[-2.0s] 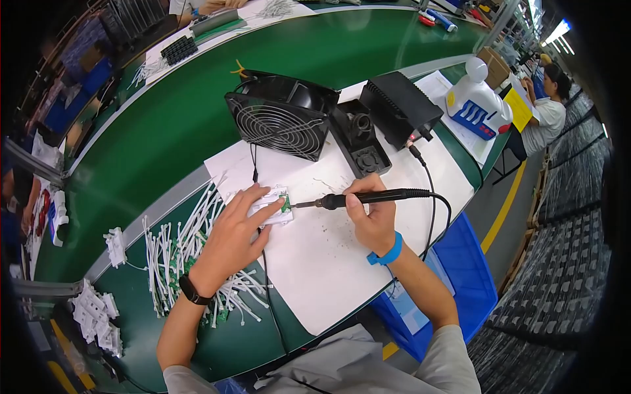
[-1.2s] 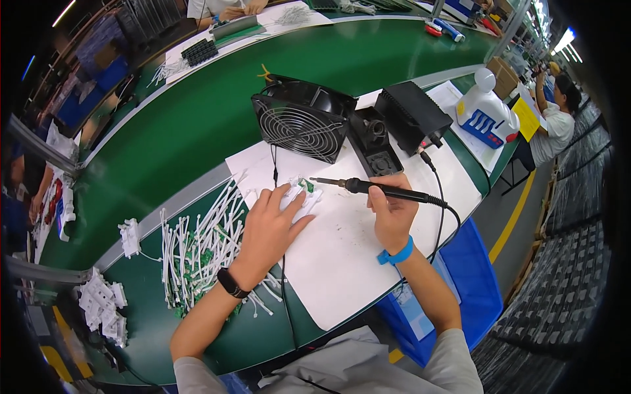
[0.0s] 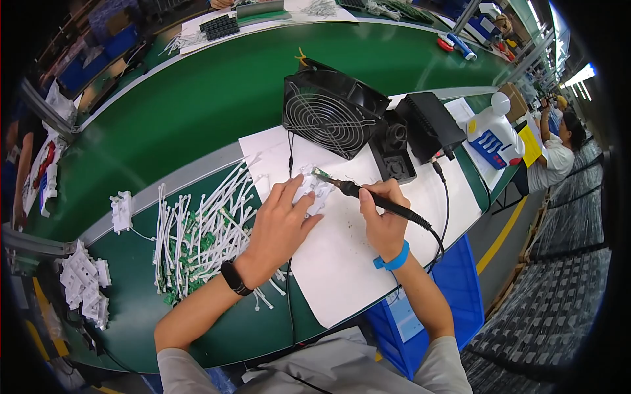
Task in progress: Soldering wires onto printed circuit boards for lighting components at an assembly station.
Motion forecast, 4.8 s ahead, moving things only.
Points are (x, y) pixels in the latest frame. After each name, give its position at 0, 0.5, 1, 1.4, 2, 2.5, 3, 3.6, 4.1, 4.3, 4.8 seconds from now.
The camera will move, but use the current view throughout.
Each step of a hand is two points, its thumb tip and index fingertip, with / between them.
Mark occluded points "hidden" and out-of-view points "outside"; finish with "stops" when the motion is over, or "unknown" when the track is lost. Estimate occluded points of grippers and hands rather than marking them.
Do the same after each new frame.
black soldering iron: (375, 200) (385, 200) (385, 200) (387, 197) (444, 159) (420, 134) stops
white plastic housing with wired circuit board: (313, 191) (313, 192) (314, 191) (315, 190) (316, 190) (314, 188) (159, 177) (123, 221) (127, 214) (125, 222) (120, 247)
left hand: (316, 216)/(310, 198) (316, 217)/(310, 197) (316, 216)/(310, 197) (317, 216)/(311, 197) (317, 216)/(311, 198) (321, 212)/(315, 193) (174, 200)/(142, 157) (139, 225)/(105, 211) (138, 208)/(113, 193) (127, 228)/(94, 215) (101, 295)/(92, 287)
right hand: (358, 191)/(365, 192) (377, 191)/(384, 197) (378, 189)/(386, 198) (382, 186)/(388, 196) (446, 148)/(445, 156) (408, 129)/(409, 129) (402, 176)/(412, 159) (419, 193)/(413, 187) (418, 193)/(412, 187) (409, 204)/(401, 199) (194, 302)/(184, 295)

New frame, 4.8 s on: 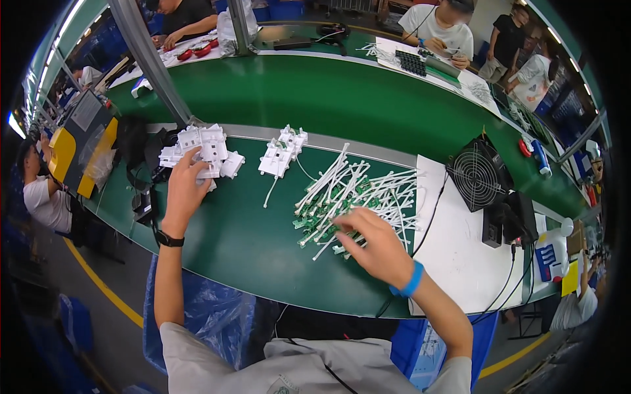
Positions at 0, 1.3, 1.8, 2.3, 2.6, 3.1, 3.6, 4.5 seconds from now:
white plastic housing: (197, 164) (255, 195) (281, 199) (298, 214) (308, 223) (350, 206) (432, 187) (446, 218)
small green circuit board with white wire: hidden (302, 185) (313, 152) (315, 193) (322, 208) (365, 195) (446, 188) (452, 220)
left hand: (208, 180)/(205, 167) (250, 169)/(265, 185) (261, 151)/(296, 198) (291, 163)/(315, 216) (301, 176)/(334, 217) (359, 191)/(358, 177) (437, 179)/(433, 171) (452, 222)/(452, 206)
right hand: (343, 236)/(340, 226) (302, 187)/(304, 177) (319, 154)/(320, 154) (316, 191)/(320, 188) (329, 205)/(328, 202) (373, 188)/(372, 186) (434, 209)/(435, 210) (514, 220)/(516, 221)

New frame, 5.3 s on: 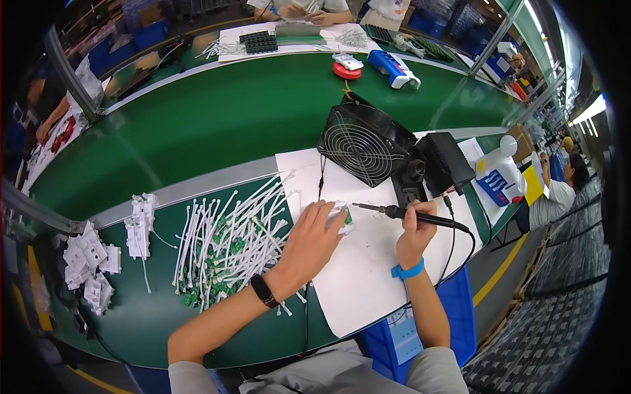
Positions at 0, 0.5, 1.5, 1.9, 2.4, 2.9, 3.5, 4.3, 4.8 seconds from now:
black soldering iron: (406, 214) (400, 219) (401, 219) (401, 218) (401, 218) (398, 224) (396, 225) (398, 225) (407, 218)
white plastic housing: (337, 218) (334, 219) (334, 219) (334, 219) (335, 218) (325, 213) (326, 213) (326, 212) (335, 218)
left hand: (338, 236)/(342, 211) (337, 236)/(339, 213) (336, 236)/(339, 213) (336, 236)/(339, 214) (334, 237)/(338, 215) (322, 231)/(334, 211) (322, 230)/(334, 211) (322, 230)/(334, 211) (329, 238)/(344, 210)
right hand: (405, 207)/(411, 210) (395, 210)/(403, 213) (397, 210)/(403, 213) (397, 210)/(402, 214) (398, 208)/(404, 213) (390, 216)/(399, 218) (384, 217)/(394, 217) (388, 215)/(396, 218) (409, 208)/(415, 213)

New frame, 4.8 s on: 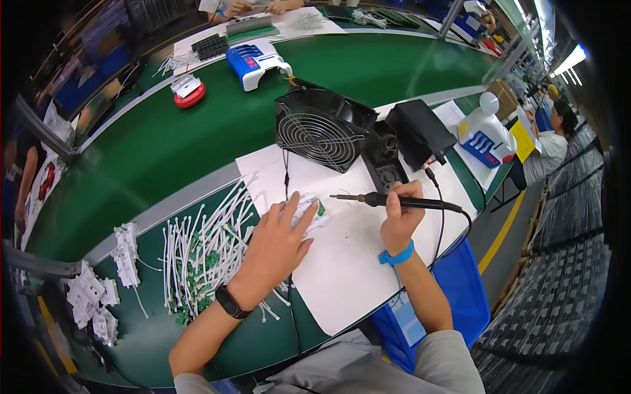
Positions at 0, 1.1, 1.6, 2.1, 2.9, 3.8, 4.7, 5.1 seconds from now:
black soldering iron: (388, 200) (357, 203) (351, 203) (351, 202) (364, 200) (361, 202) (423, 154) (403, 151)
white plastic housing: (309, 213) (315, 204) stops
small green circuit board with white wire: (319, 208) (317, 187) (317, 186) (317, 185) (318, 186) stops
left hand: (306, 235)/(316, 204) (319, 228)/(312, 203) (319, 228)/(307, 209) stops
right hand: (386, 190)/(394, 195) (361, 202)/(373, 201) (358, 199)/(369, 200) (360, 197)/(370, 200) (376, 191)/(385, 199) (374, 191)/(385, 199) (416, 142)/(420, 151) (394, 156)/(403, 147)

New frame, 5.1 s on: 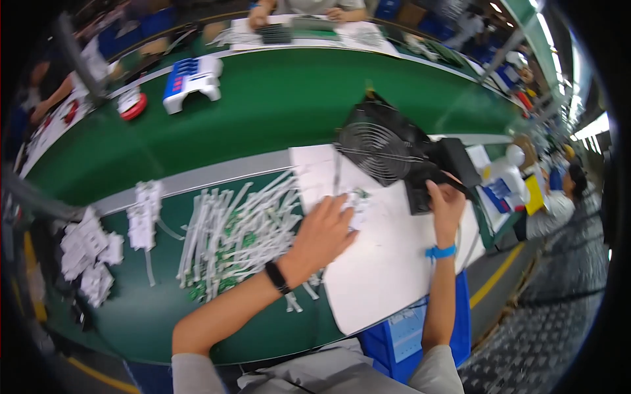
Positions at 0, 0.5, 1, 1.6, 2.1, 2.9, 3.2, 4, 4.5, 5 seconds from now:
white plastic housing: (354, 208) (190, 184) (139, 243) stops
white plastic housing: hidden hidden (86, 236) (93, 232) (90, 234) (130, 247) (131, 239) (196, 266) (208, 287) (205, 281)
small green circuit board with white wire: hidden hidden hidden hidden hidden (192, 268) (178, 270) (186, 252) (200, 263) (217, 260)
left hand: (355, 232)/(351, 212) (197, 222)/(180, 197) (152, 256)/(134, 246) (108, 243)/(89, 214) (104, 241)/(77, 208) (101, 234)/(134, 211) (101, 230)/(133, 203) (162, 225)/(211, 235) (194, 229)/(220, 260) (186, 242)/(224, 265)
right hand: (432, 184)/(440, 178) (432, 196)/(432, 192) (416, 198)/(413, 194) (254, 299)/(251, 294) (198, 217)/(198, 211) (199, 268)/(194, 265) (185, 270)/(184, 267) (216, 265)/(203, 263) (220, 276)/(220, 270) (221, 259)/(229, 255)

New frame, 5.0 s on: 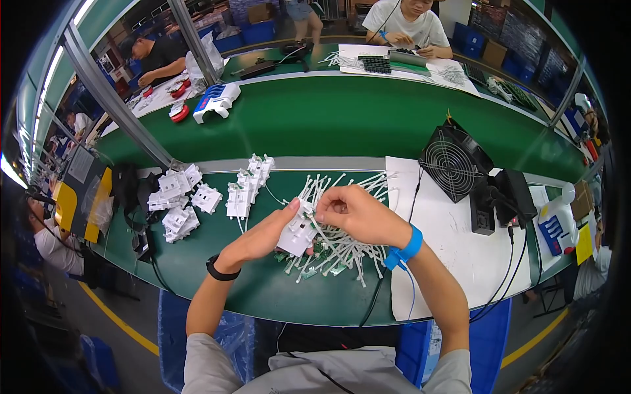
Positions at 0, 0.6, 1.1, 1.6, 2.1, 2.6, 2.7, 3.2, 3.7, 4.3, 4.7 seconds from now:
black soldering iron: (504, 202) (504, 202) (504, 202) (504, 202) (504, 202) (504, 207) (506, 207) (496, 242) (477, 243) (470, 244) hidden
white plastic housing: (298, 231) (299, 247) (325, 203) (415, 176) (416, 212) (421, 230) (422, 229) (428, 221) (426, 223) hidden hidden
small green circuit board with white wire: (313, 218) (315, 227) (345, 195) (421, 172) (425, 208) (428, 229) (430, 228) (434, 222) (430, 228) hidden hidden
left hand: (294, 197)/(313, 229) (306, 212)/(305, 255) (339, 193)/(331, 187) (417, 169)/(407, 170) (421, 207)/(417, 201) (426, 229)/(422, 219) (427, 228)/(423, 217) (423, 226)/(424, 203) (413, 239)/(428, 220) unknown
right hand: (317, 217)/(323, 218) (320, 227)/(321, 227) (351, 192)/(347, 185) (410, 209)/(411, 187) (475, 216)/(479, 215) (493, 193)/(495, 194) (495, 194)/(497, 196) (495, 229)/(496, 234) (475, 234)/(478, 236) (469, 235)/(473, 238) unknown

